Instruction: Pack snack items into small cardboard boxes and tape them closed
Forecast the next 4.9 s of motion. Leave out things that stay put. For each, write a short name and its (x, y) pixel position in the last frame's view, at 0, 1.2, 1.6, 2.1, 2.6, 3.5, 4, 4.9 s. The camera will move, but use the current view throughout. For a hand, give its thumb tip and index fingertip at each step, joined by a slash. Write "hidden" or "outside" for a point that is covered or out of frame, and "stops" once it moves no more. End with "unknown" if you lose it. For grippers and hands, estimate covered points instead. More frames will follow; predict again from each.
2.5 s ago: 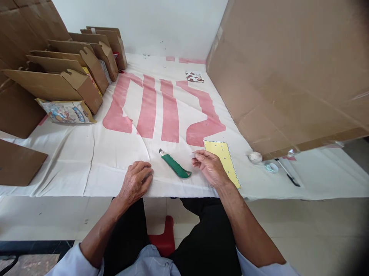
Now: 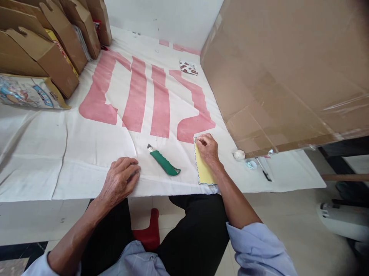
small closed cardboard box with clear tape: outside outside outside outside outside outside outside (2, 140)
left hand: (136, 171)/(140, 171) (136, 170)/(140, 170) (135, 169)/(140, 168) (134, 170)/(140, 170) (134, 185)/(138, 186) (109, 205)/(113, 201) outside outside
right hand: (197, 141)/(196, 143) (210, 140)/(205, 137) (210, 169)/(204, 166) (206, 172)/(201, 169) (205, 170)/(201, 169) (205, 165)/(204, 164) unknown

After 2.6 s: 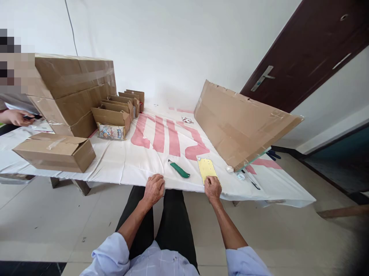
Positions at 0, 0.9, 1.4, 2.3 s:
small closed cardboard box with clear tape: (56, 153) (56, 153) (56, 153) (97, 153)
left hand: (162, 184)/(165, 185) (143, 200)/(148, 196) (37, 153)/(26, 148) (76, 151)/(68, 147)

